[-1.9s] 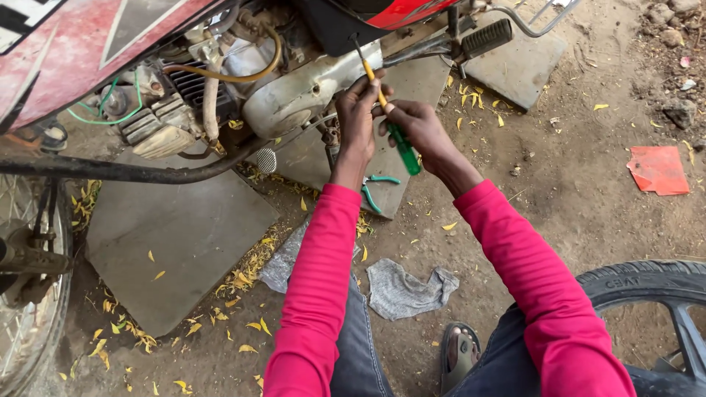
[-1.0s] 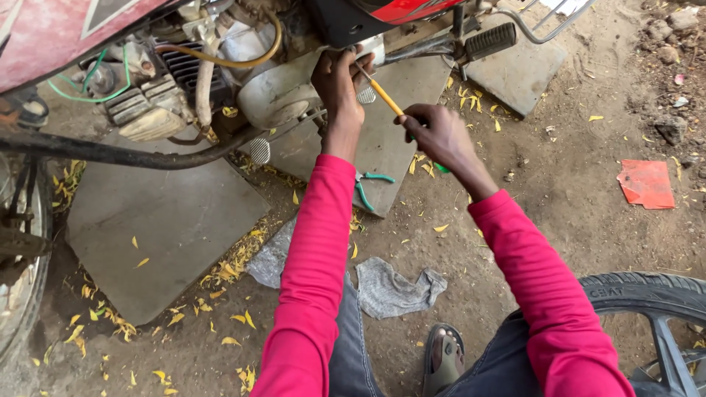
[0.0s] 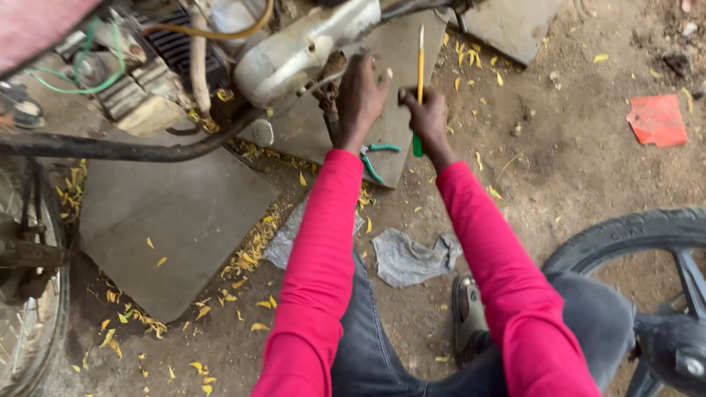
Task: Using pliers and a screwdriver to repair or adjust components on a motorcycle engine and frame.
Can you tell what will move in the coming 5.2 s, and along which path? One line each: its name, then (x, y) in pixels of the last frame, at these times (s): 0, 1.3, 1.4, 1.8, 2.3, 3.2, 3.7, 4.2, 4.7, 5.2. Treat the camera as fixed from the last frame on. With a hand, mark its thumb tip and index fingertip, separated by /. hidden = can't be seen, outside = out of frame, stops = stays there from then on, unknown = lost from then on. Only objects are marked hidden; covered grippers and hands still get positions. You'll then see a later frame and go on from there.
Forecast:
screwdriver with green handle and yellow shaft: (419, 93) (374, 139) stops
left hand: (391, 81)/(383, 63) outside outside (328, 7)/outside outside outside outside outside outside outside
right hand: (402, 90)/(401, 94) (390, 110)/(392, 92) (400, 74)/(401, 60) outside outside outside outside outside outside outside

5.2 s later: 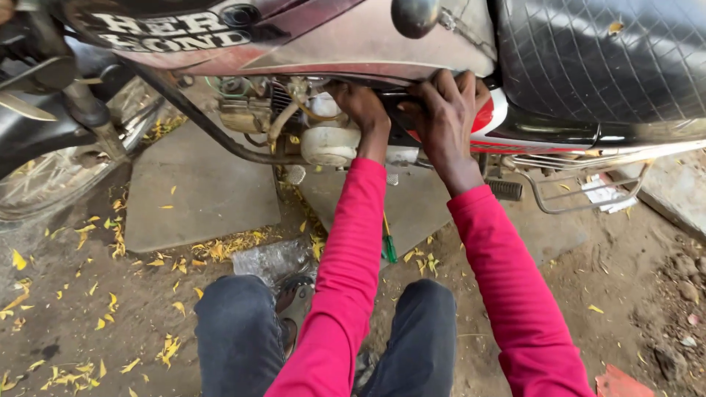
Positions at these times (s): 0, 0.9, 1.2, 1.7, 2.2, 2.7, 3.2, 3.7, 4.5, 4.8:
left hand: (350, 77)/(341, 71) (353, 71)/(360, 76) (356, 70)/(366, 76) (358, 65)/(372, 70) (362, 71)/(371, 83) (364, 78)/(372, 89) (360, 89)/(368, 102) (368, 93)/(377, 95) (376, 96)/(385, 108) (383, 86)/(396, 96)
right hand: (399, 107)/(414, 93) (407, 106)/(418, 92) (405, 109)/(413, 90) (410, 108)/(420, 85) (430, 116)/(422, 79) (431, 113)/(417, 91) (428, 110)/(417, 98) (429, 115)/(423, 105) (431, 116)/(426, 101) (440, 122)/(431, 100)

